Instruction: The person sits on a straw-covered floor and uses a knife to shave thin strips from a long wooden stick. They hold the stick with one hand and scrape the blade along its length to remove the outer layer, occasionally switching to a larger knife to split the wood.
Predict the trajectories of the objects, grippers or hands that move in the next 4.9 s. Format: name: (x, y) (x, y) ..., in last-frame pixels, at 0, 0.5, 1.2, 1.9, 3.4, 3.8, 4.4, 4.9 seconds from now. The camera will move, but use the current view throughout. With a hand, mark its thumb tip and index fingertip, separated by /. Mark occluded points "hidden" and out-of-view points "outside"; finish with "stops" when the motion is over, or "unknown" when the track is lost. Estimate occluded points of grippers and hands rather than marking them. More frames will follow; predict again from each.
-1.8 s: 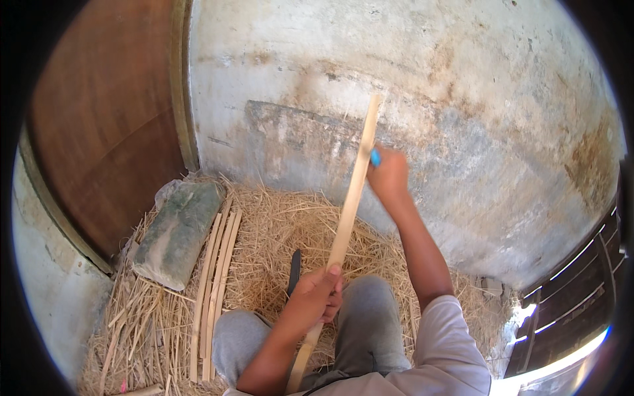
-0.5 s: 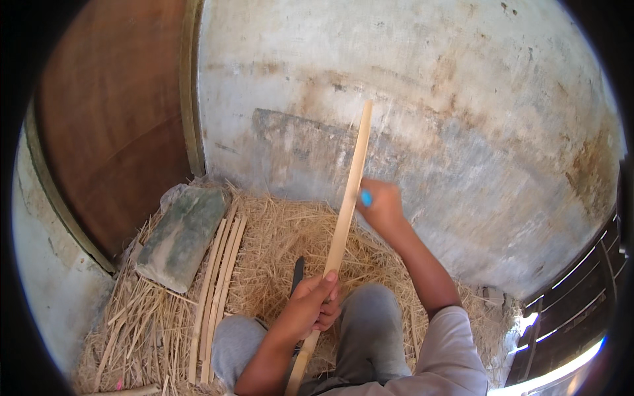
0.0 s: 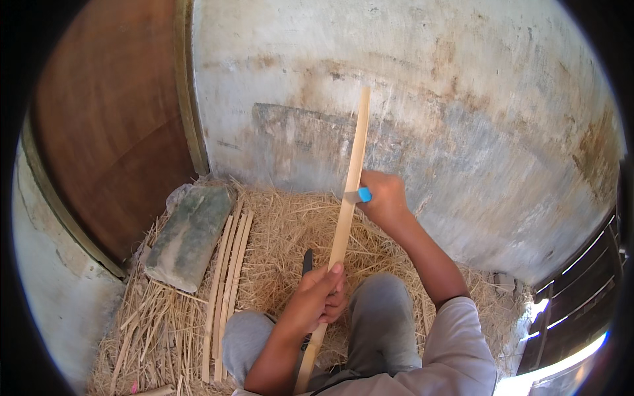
long pale bamboo strip: (343, 233) (343, 231) (340, 231) (354, 234) (344, 238) (361, 244) (345, 249) (341, 251)
blue utility knife: (372, 195) (372, 190) (373, 180) (395, 152) (368, 174) (383, 185) (393, 185) (363, 187)
left hand: (337, 261)/(337, 287) (334, 262)/(335, 289) (333, 260)/(336, 286) (349, 266)/(349, 293) (341, 266)/(340, 291) (356, 275)/(353, 299) (342, 273)/(340, 295) (342, 268)/(338, 290)
right hand: (357, 178)/(363, 180) (353, 175)/(361, 175) (352, 179)/(356, 176) (380, 148)/(385, 157) (350, 163)/(352, 178) (368, 171)/(369, 181) (385, 176)/(383, 188) (354, 183)/(355, 190)

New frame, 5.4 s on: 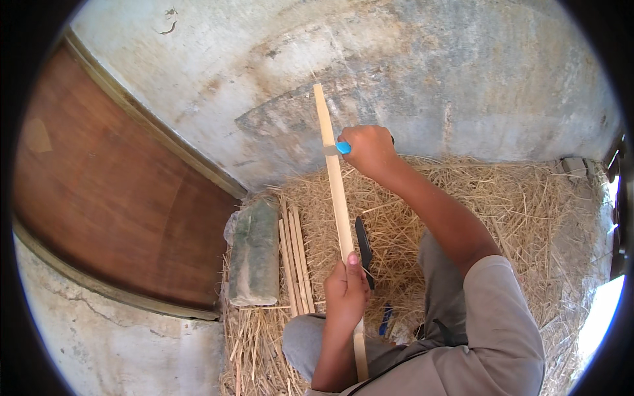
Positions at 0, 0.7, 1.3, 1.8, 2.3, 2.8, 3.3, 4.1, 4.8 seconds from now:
long pale bamboo strip: (344, 228) (372, 225) (355, 224) (366, 218) (347, 218) (377, 218) (329, 224) (313, 224) (317, 226)
blue utility knife: (355, 147) (388, 117) (363, 139) (397, 112) (358, 153) (393, 105) (346, 181) (325, 179) (331, 190)
left hand: (352, 255)/(361, 276) (374, 262)/(383, 286) (363, 264)/(372, 289) (374, 268)/(381, 285) (359, 263)/(365, 280) (383, 269)/(387, 281) (342, 253)/(352, 269) (326, 255)/(339, 269) (329, 253)/(341, 267)
right hand: (346, 146)/(348, 145) (372, 116)/(380, 127) (349, 132)/(353, 137) (381, 110)/(384, 121) (337, 153)/(341, 150) (376, 104)/(382, 113) (324, 183)/(333, 179) (303, 179)/(312, 177) (312, 189)/(315, 188)

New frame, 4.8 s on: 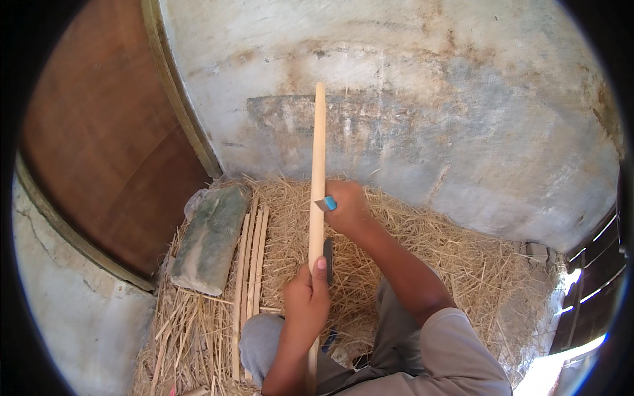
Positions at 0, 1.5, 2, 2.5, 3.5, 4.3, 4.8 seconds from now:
long pale bamboo strip: (316, 233) (313, 243) (308, 242) (320, 250) (328, 246) (355, 258) (358, 242)
blue utility knife: (336, 203) (339, 219) (333, 209) (350, 180) (366, 182) (410, 170) (378, 170)
left hand: (322, 262)/(325, 280) (317, 270)/(312, 265) (314, 262)/(313, 268) (323, 268)/(322, 272) (333, 266)/(332, 269) (356, 281)/(358, 285) (358, 257)/(361, 275)
right hand: (318, 196)/(321, 196) (330, 225)/(334, 224) (326, 213)/(329, 212) (342, 181)/(344, 182) (356, 184)/(361, 186) (400, 172)/(402, 179) (364, 166)/(367, 174)

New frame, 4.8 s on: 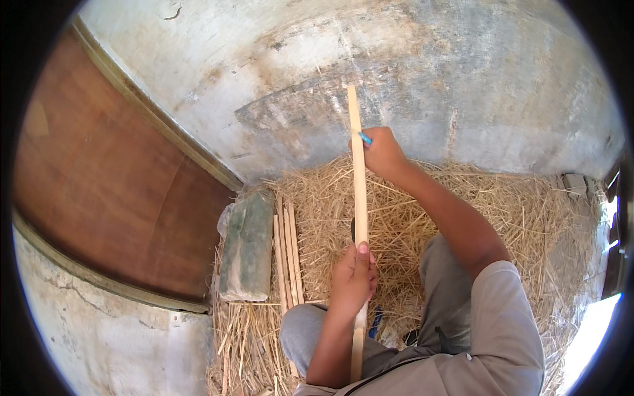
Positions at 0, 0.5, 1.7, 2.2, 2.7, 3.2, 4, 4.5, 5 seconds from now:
long pale bamboo strip: (362, 228) (358, 227) (327, 226) (301, 239) (316, 234) (318, 238) (314, 216) (290, 217) (286, 217)
blue utility knife: (371, 143) (371, 140) (342, 182) (317, 193) (346, 152) (327, 181) (341, 198) (310, 171) (293, 142)
left hand: (364, 244)/(373, 261) (357, 250)/(368, 270) (327, 239)/(339, 257) (302, 244)/(316, 262) (321, 251)/(335, 265) (321, 236)/(334, 247) (323, 240)/(337, 253) (304, 242)/(320, 254) (299, 246)/(317, 257)
right hand: (355, 142)/(362, 150) (356, 140)/(362, 145) (325, 183)/(332, 183) (304, 193)/(307, 192) (327, 147)/(337, 157) (299, 162)/(299, 178) (331, 197)/(337, 197) (300, 163)/(308, 166) (284, 140)/(291, 141)

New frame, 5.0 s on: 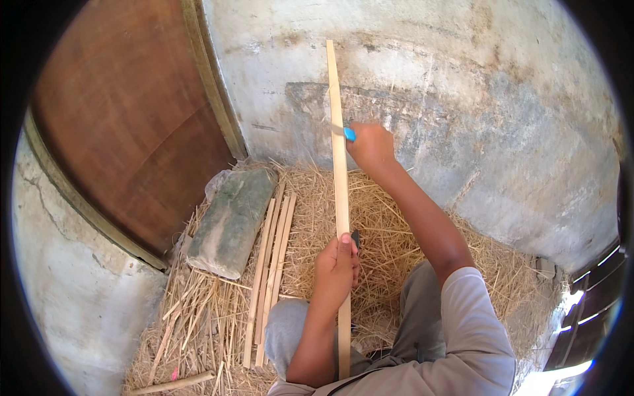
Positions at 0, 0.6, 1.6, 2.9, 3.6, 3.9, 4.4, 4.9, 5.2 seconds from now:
long pale bamboo strip: (342, 203) (345, 194) (340, 187) (325, 191) (352, 191) (362, 192) (331, 195) stops
blue utility knife: (358, 138) (393, 106) (357, 134) (339, 105) (372, 92) (378, 47) (385, 138) (369, 165) (362, 156)
left hand: (347, 235)/(357, 252) (349, 231)/(358, 252) (344, 238)/(354, 262) (330, 251)/(342, 275) (352, 251)/(359, 275) (360, 250)/(366, 273) (335, 248)/(344, 269) (335, 245)/(344, 268) unknown
right hand: (350, 132)/(356, 136) (381, 104)/(384, 109) (336, 123)/(342, 129) (320, 100)/(324, 105) (350, 86)/(356, 91) (368, 53)/(373, 55) (377, 123)/(366, 110) (363, 149)/(357, 148) (367, 142)/(350, 145)

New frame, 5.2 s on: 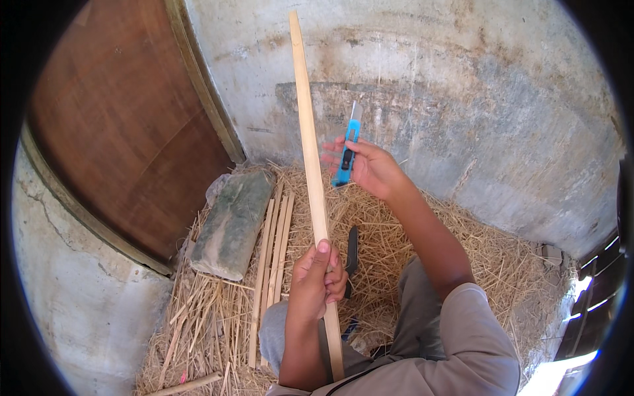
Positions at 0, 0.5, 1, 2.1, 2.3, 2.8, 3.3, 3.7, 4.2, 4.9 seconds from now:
long pale bamboo strip: (314, 194) (315, 194) (313, 192) (315, 193) (313, 193) (323, 199) (310, 196) (321, 203) (361, 191) (340, 192)
blue utility knife: (349, 150) (350, 143) (352, 131) (339, 172) (332, 180) (343, 177) (335, 164) (338, 127) (394, 73) (367, 95)
right hand: (352, 136)/(336, 140) (368, 123)/(344, 115) (353, 139)/(348, 126) (327, 174)/(333, 174) (319, 186)/(329, 185) (332, 171)/(339, 173) (330, 150)/(338, 157) (333, 131)/(338, 136) (379, 85)/(386, 94) (363, 93)/(366, 92)

